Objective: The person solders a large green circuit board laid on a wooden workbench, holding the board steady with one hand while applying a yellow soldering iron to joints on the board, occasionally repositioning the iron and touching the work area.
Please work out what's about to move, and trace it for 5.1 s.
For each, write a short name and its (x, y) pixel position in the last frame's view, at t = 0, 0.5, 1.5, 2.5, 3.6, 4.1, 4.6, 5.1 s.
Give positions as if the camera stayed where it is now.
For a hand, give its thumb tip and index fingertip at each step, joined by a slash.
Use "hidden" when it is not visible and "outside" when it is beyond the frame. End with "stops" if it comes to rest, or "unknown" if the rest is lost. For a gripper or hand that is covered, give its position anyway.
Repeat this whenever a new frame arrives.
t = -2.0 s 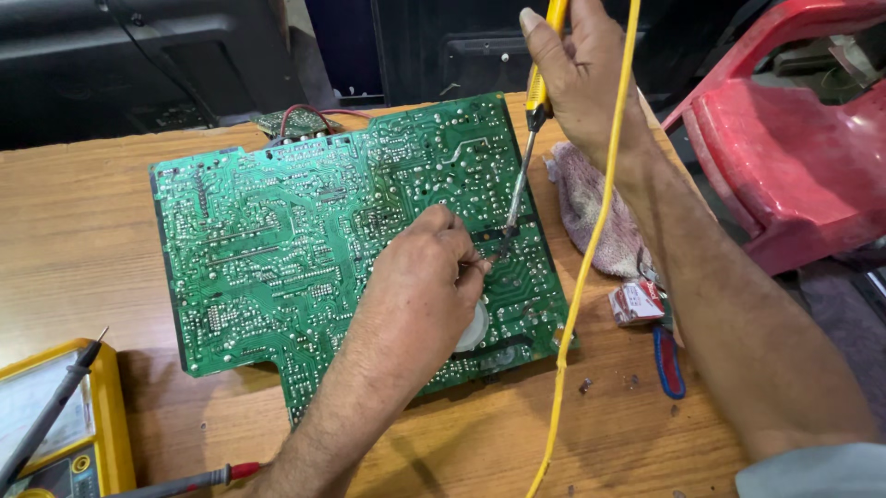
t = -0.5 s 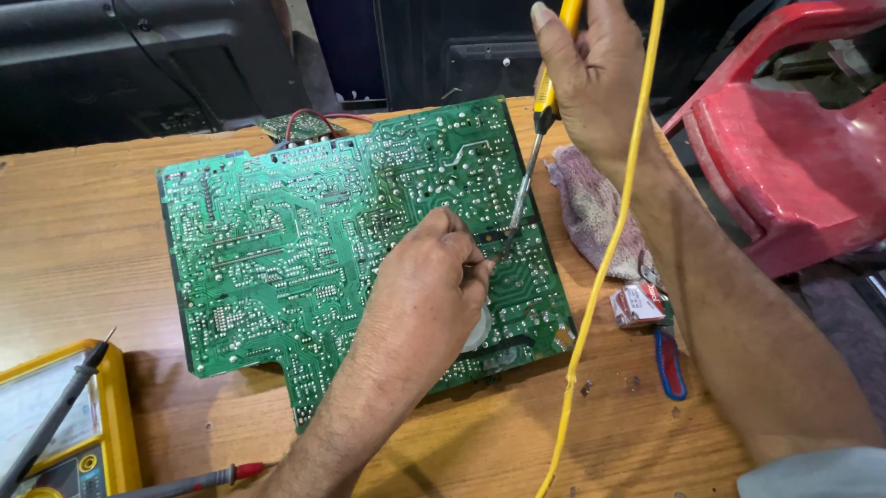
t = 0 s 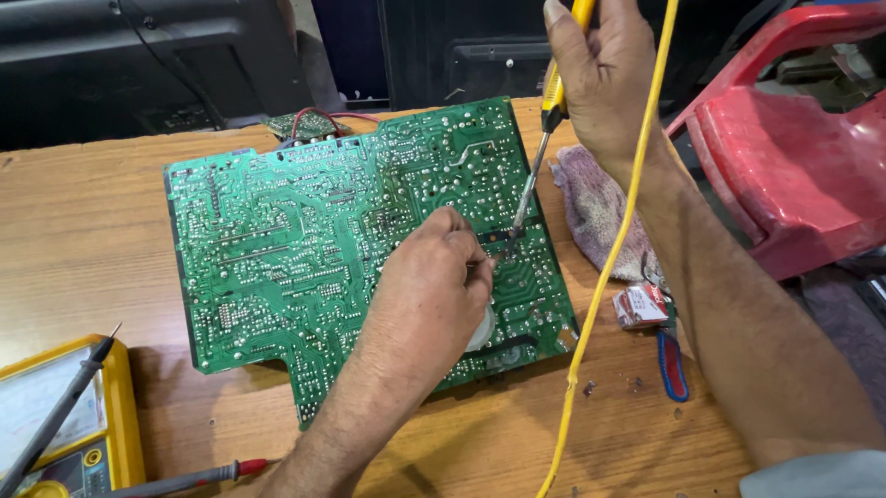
yellow soldering iron: (552, 109) (504, 75) (551, 54) (502, 23) (357, 140) (424, 100) (465, 92) (515, 108)
white spool of desoldering wick: (480, 329) (444, 278) (482, 256) (442, 208) (279, 352) (357, 317) (410, 301) (458, 321)
left hand: (483, 259)/(472, 264) (450, 227)/(438, 230) (483, 197)/(474, 204) (450, 155)/(438, 162) (293, 293)/(278, 300) (369, 251)/(359, 260) (417, 240)/(406, 247) (465, 265)/(455, 268)
right hand: (543, 9)/(550, 7) outside outside outside (332, 53)/(350, 38) (400, 12)/outside (442, 12)/outside (501, 24)/outside

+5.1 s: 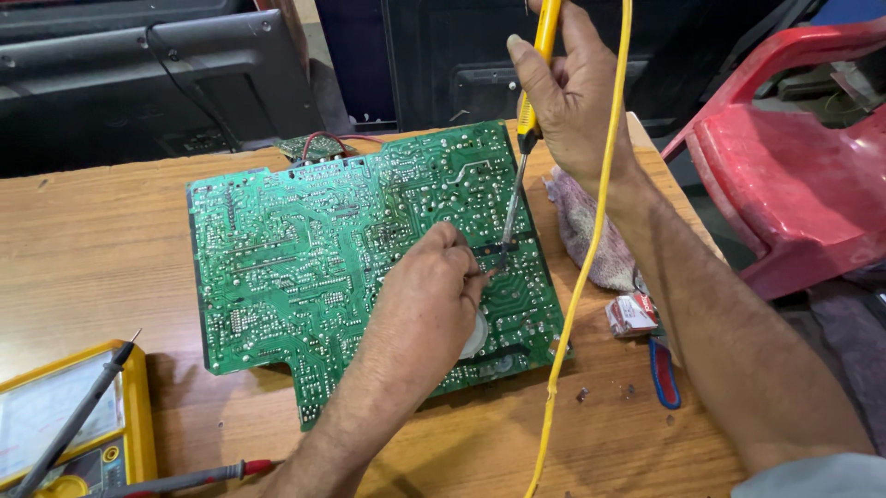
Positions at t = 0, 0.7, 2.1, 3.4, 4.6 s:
yellow soldering iron: (527, 130) (547, 160) (546, 174) (516, 143) (532, 135)
white spool of desoldering wick: (475, 336) (496, 373) (437, 366) (427, 334) (443, 326)
left hand: (480, 281)/(471, 283) (508, 311)/(494, 315) (449, 306)/(437, 306) (440, 274)/(427, 276) (457, 266)/(442, 266)
right hand: (514, 53)/(527, 0) (538, 84)/(549, 39) (552, 113)/(624, 45) (509, 76)/(561, 2) (534, 64)/outside

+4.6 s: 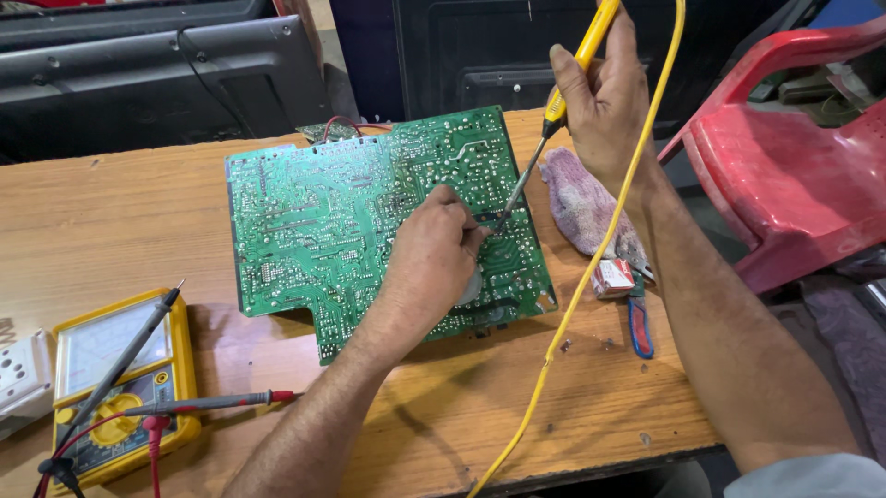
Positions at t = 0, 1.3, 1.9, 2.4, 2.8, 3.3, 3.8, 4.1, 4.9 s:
yellow soldering iron: (552, 118) (560, 109) (553, 105) (557, 100) (559, 95) (558, 95) (578, 84) (579, 86) (572, 90)
white spool of desoldering wick: (469, 288) (488, 279) (487, 275) (488, 269) (488, 263) (489, 263) (496, 260) stops
left hand: (483, 234)/(469, 235) (497, 228)/(485, 232) (496, 229)/(480, 232) (498, 214)/(484, 217) (501, 210)/(485, 213) (502, 208)/(486, 212) stops
right hand: (555, 53)/outside (564, 51)/outside (551, 45)/outside (562, 44)/outside (560, 37)/outside (562, 39)/outside (591, 26)/outside (593, 27)/outside (581, 32)/outside

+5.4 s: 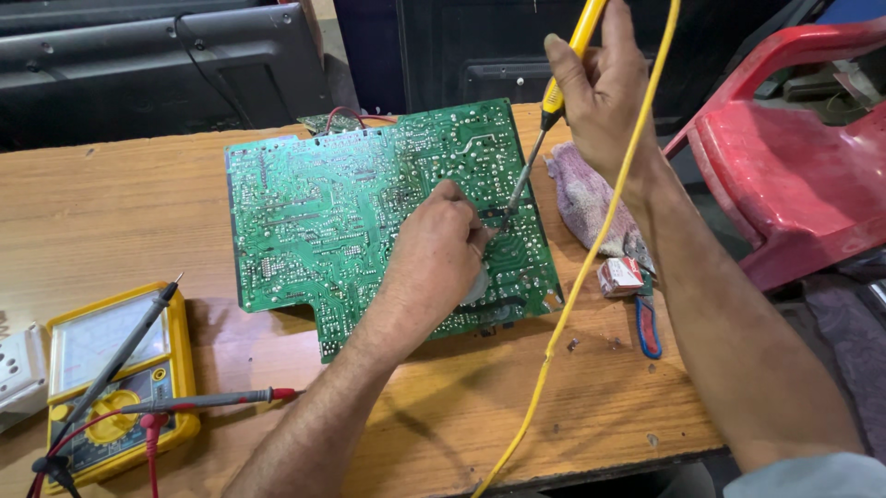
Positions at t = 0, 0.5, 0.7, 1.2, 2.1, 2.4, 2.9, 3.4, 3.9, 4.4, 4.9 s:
yellow soldering iron: (551, 108) (541, 110) (541, 110) (542, 110) (460, 113) (472, 109) (473, 105) (494, 96) (500, 102) (501, 104) (508, 101)
right hand: (550, 50)/outside (537, 52)/outside (539, 54)/outside (538, 49)/outside (425, 74)/outside (433, 61)/(442, 0) (442, 61)/outside (466, 45)/outside (477, 46)/outside (472, 46)/outside (488, 41)/outside

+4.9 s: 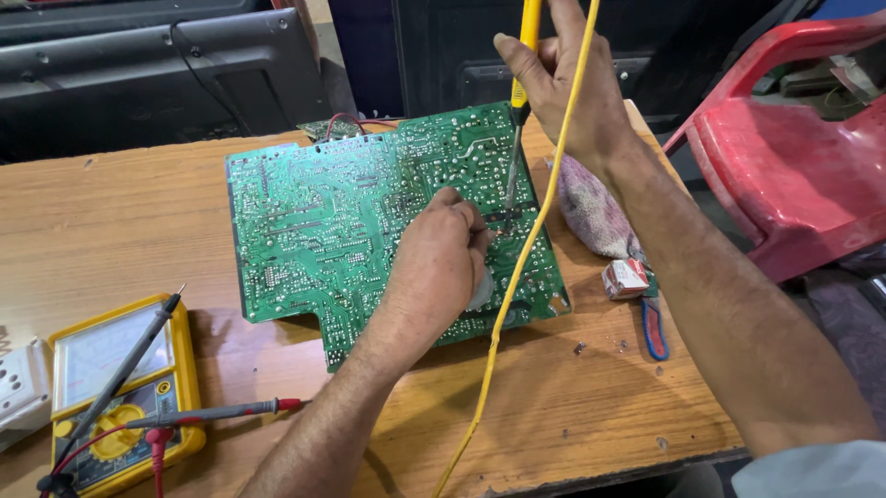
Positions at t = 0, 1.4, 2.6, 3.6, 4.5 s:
yellow soldering iron: (519, 101) (602, 144) (602, 156) (595, 153) (604, 137)
white spool of desoldering wick: (482, 290) (472, 292) (466, 291) stops
left hand: (483, 238)/(476, 240) (478, 236)/(470, 238) (475, 242)/(465, 241) (472, 243)/(456, 243) (470, 229)/(458, 235)
right hand: (500, 41)/outside (621, 103)/(651, 78) (627, 127)/(644, 99) (621, 124)/(636, 102) (631, 81)/(648, 91)

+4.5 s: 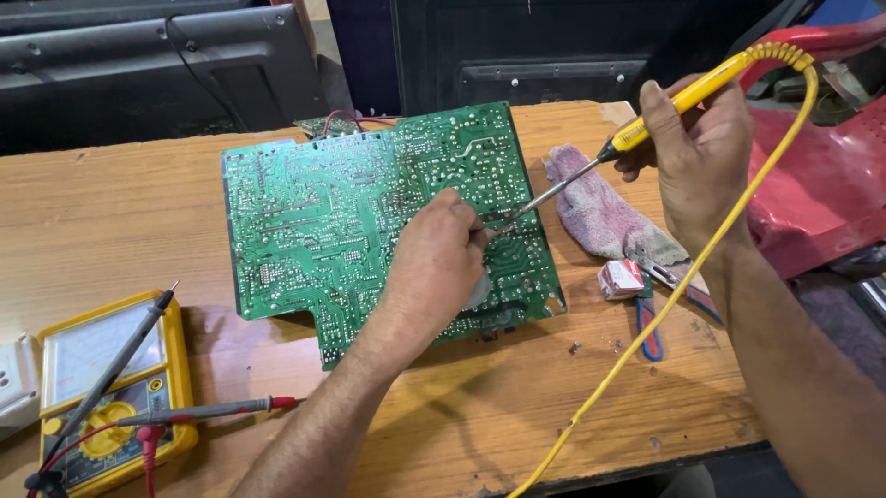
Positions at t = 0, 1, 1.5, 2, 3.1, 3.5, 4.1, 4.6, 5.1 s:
yellow soldering iron: (622, 144) (620, 146) (592, 129) (570, 118) (580, 119) (584, 119) (584, 121) (578, 121) (591, 123)
right hand: (651, 89)/(666, 99) (645, 92)/(662, 100) (601, 82)/(611, 79) (567, 68)/(575, 62) (586, 68)/(599, 57) (591, 69)/(602, 58) (587, 68)/(595, 65) (577, 73)/(583, 66) (602, 78)/(618, 60)

